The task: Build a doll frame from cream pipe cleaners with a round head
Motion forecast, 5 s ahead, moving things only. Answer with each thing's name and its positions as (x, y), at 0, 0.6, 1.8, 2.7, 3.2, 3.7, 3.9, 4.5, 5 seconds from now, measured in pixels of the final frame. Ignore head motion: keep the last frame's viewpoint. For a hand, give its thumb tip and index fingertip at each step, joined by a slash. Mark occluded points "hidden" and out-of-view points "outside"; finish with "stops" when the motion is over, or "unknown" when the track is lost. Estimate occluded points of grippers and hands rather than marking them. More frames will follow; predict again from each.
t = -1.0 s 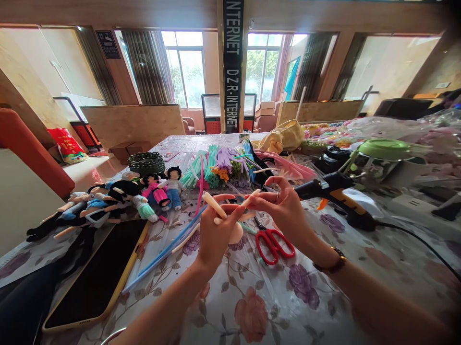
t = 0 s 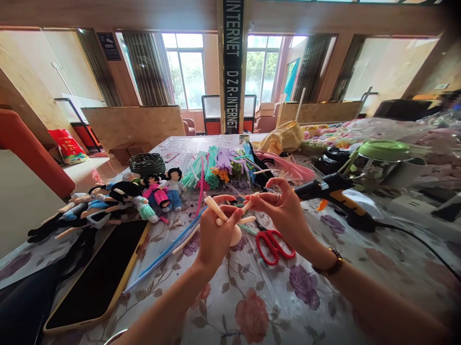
cream pipe cleaner doll frame with round head: (232, 220) (233, 219) (245, 225) (245, 221) (245, 218) (243, 227) (242, 228) stops
left hand: (245, 207)/(239, 204) (243, 203)/(233, 201) (253, 215)/(242, 203) (250, 210)/(249, 214) (248, 207)/(249, 209) (239, 204)/(240, 200) (241, 206)/(240, 202) (240, 204)/(237, 201) (236, 200)/(233, 201)
right hand: (253, 197)/(267, 187) (257, 191)/(269, 185) (254, 203)/(259, 190) (253, 205)/(264, 189) (248, 216)/(259, 194) (244, 226)/(251, 209) (244, 224)/(253, 205) (244, 225)/(246, 205) (243, 229)/(245, 207)

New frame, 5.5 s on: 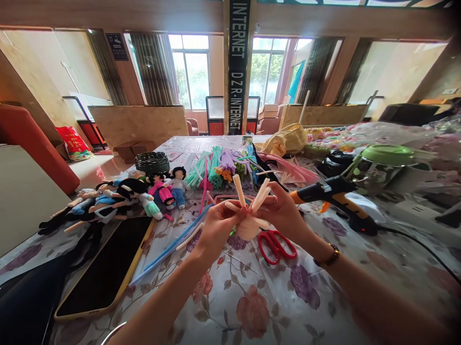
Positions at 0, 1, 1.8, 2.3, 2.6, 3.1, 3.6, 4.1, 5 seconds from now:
cream pipe cleaner doll frame with round head: (249, 215) (252, 223) (247, 225) (247, 223) (248, 223) (249, 223) (255, 222) (256, 232) (258, 238)
left hand: (253, 209)/(251, 210) (247, 205)/(246, 204) (247, 205)/(246, 205) (245, 206)/(244, 207) (250, 206)/(249, 210) (253, 209)/(250, 211) (266, 225)/(263, 225) (256, 210)/(259, 222) (244, 204)/(246, 208)
right hand: (250, 213)/(260, 194) (251, 224)/(251, 203) (249, 218)/(250, 204) (254, 208)/(263, 194) (255, 204)/(263, 190) (252, 207)/(260, 194) (257, 200)/(268, 186) (254, 204)/(257, 182) (247, 221)/(244, 190)

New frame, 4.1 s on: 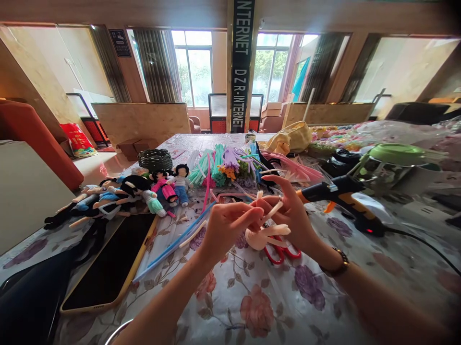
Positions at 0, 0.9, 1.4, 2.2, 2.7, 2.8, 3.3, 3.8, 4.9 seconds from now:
cream pipe cleaner doll frame with round head: (261, 231) (263, 237) (264, 238) (275, 244) (286, 248) (286, 249) (288, 253) (287, 255) (282, 253)
left hand: (263, 208)/(265, 220) (249, 202)/(252, 206) (249, 201)/(249, 205) (244, 201)/(246, 210) (225, 187)/(223, 190) (230, 189)/(228, 189) (237, 194)/(240, 200) (230, 197)/(236, 205) (229, 200)/(237, 207)
right hand: (260, 202)/(262, 180) (252, 219)/(249, 188) (251, 219)/(248, 186) (252, 217)/(247, 186) (253, 221)/(244, 188) (251, 223)/(242, 191) (250, 227)/(237, 200) (249, 228)/(234, 203) (255, 222)/(237, 202)

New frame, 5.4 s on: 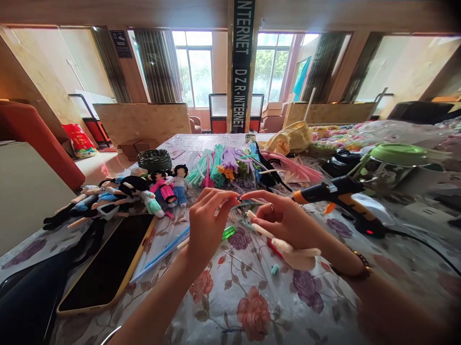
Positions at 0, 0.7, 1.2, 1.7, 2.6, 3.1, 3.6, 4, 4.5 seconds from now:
cream pipe cleaner doll frame with round head: (292, 253) (281, 258) (278, 256) (292, 249) (305, 250) (300, 250) (296, 249) (273, 242) (258, 228)
left hand: (237, 199)/(240, 200) (231, 198)/(235, 206) (228, 196)/(231, 203) (225, 196)/(226, 198) (225, 206)/(219, 200) (222, 194)/(220, 206) (229, 197)/(226, 196) (253, 211)/(256, 215) (259, 225)/(261, 210)
right hand: (250, 220)/(239, 203) (252, 225)/(233, 205) (254, 222)/(235, 206) (252, 218)/(245, 198) (262, 193)/(259, 199) unknown

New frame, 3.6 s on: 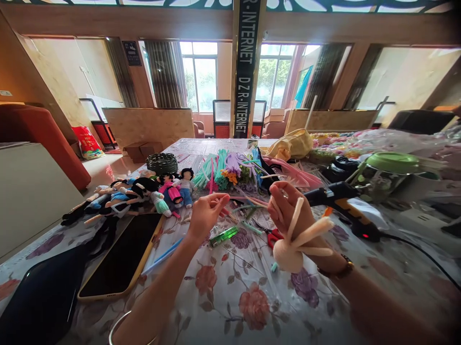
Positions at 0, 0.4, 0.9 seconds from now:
cream pipe cleaner doll frame with round head: (294, 246) (273, 239) (259, 226)
left hand: (233, 199)/(230, 198) (255, 211)/(258, 215) (260, 223)/(263, 211)
right hand: (263, 196)/(257, 185) (266, 186)/(261, 186) (259, 182)/(265, 185)

